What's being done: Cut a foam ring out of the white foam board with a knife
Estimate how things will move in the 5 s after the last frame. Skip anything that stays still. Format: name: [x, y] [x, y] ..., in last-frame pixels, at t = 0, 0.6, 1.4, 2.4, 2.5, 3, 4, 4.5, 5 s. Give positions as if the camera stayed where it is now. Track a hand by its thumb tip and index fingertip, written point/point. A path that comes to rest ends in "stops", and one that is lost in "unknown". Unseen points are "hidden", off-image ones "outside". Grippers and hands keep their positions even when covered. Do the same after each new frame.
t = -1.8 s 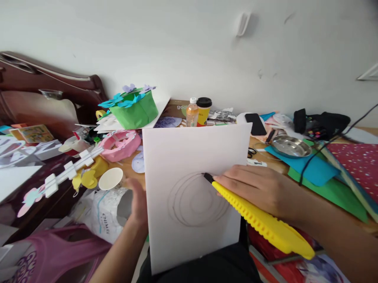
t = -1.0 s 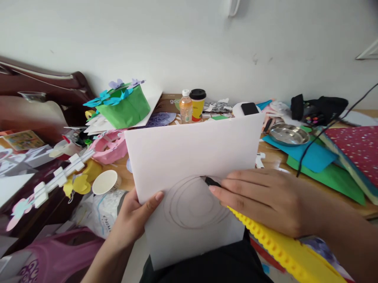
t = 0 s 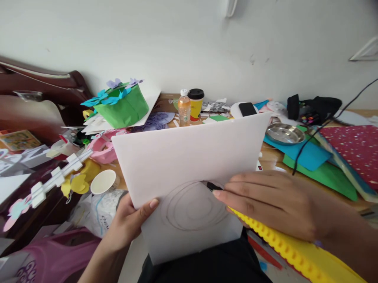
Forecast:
white foam board with drawn circles: [193, 189] [189, 186] [188, 179] [191, 180] [191, 187] [195, 191] [197, 183] stops
yellow utility knife: [281, 244] [277, 243] [204, 143] [197, 146] [199, 147] [205, 144] [217, 137] [221, 146] [218, 152]
left hand: [156, 198]/[159, 188] [153, 190]/[154, 179] [174, 156]/[171, 154] [191, 168]/[190, 154] [192, 170]/[191, 156] [195, 176]/[194, 161] [195, 169]/[191, 157] [193, 169]/[191, 157] unknown
right hand: [243, 199]/[220, 197] [244, 204]/[223, 199] [193, 149]/[198, 152] [189, 154]/[197, 156] [191, 156]/[198, 157] unknown

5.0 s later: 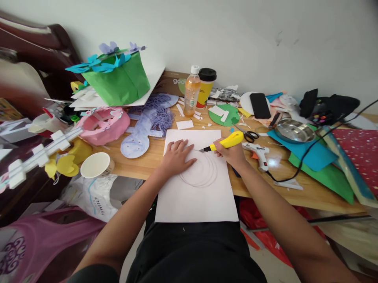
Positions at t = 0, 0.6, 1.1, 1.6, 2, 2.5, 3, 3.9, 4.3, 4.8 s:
yellow utility knife: [225, 142] [219, 142] [220, 139] [221, 138] [225, 149] [217, 141] [238, 152] [228, 148] [223, 145] [227, 146]
right hand: [213, 144]/[215, 148] [207, 146]/[211, 149] [207, 143]/[212, 147] [209, 143]/[213, 146] [211, 150]/[215, 155] [205, 143]/[213, 149] [222, 153]/[218, 153] [212, 150]/[218, 155] [211, 150]/[216, 151] [213, 150]/[219, 155]

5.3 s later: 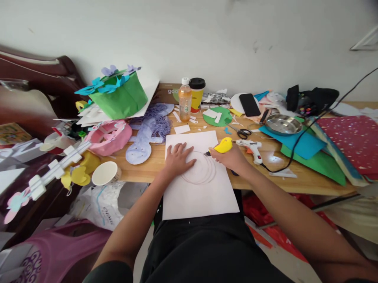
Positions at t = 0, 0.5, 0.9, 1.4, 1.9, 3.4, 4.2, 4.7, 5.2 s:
yellow utility knife: [221, 146] [223, 149] [229, 152] [228, 152] [228, 152] [232, 159] [227, 157] [229, 160] [231, 167]
right hand: [210, 150]/[217, 154] [211, 151]/[217, 155] [216, 153]/[222, 159] [215, 154]/[223, 160] [215, 154]/[222, 160] [219, 160]/[217, 158] [216, 159]/[216, 163] [217, 160]/[217, 163] [217, 163]/[216, 162]

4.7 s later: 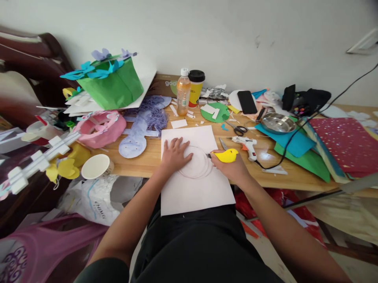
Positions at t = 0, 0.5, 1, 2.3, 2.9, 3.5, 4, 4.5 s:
yellow utility knife: [224, 156] [226, 163] [224, 150] [232, 154] [232, 155] [237, 153] [234, 152] [239, 153]
right hand: [213, 157]/[213, 160] [213, 159]/[212, 158] [212, 151]/[210, 150] [217, 151]/[216, 153] [218, 153]/[216, 154] [220, 150]/[218, 152] stops

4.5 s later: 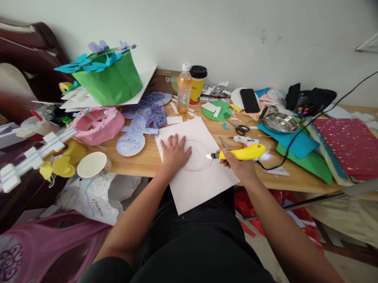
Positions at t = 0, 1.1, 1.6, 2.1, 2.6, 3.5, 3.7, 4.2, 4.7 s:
yellow utility knife: [240, 153] [235, 156] [231, 155] [228, 153] [226, 150] [230, 153] [227, 155] stops
left hand: [189, 148]/[185, 137] [198, 161]/[197, 167] [157, 156]/[158, 152] [184, 153]/[184, 142] stops
right hand: [221, 150]/[217, 153] [223, 146]/[219, 147] [217, 149]/[216, 148] [215, 151]/[213, 148] [213, 149]/[213, 151] [215, 151]/[215, 154] stops

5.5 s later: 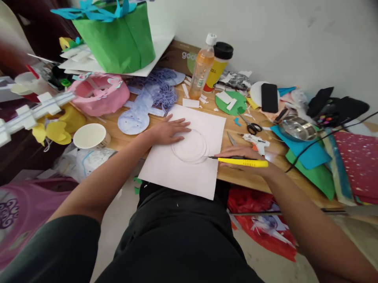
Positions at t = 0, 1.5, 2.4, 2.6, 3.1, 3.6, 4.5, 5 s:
yellow utility knife: [241, 162] [219, 174] [247, 149] [242, 151] [231, 143] [235, 155] [232, 153] [233, 153]
left hand: [183, 137]/[191, 130] [182, 136]/[191, 131] [189, 154]/[203, 161] [188, 155]/[202, 163] [187, 151]/[198, 159] [165, 128]/[177, 126] [168, 132]/[180, 128] [168, 132]/[180, 128]
right hand: [226, 166]/[222, 160] [226, 182]/[220, 171] [258, 136]/[247, 139] [239, 135]/[236, 139] [232, 143]/[224, 141] [222, 161]/[221, 157] [217, 160]/[215, 155] [218, 160]/[216, 155]

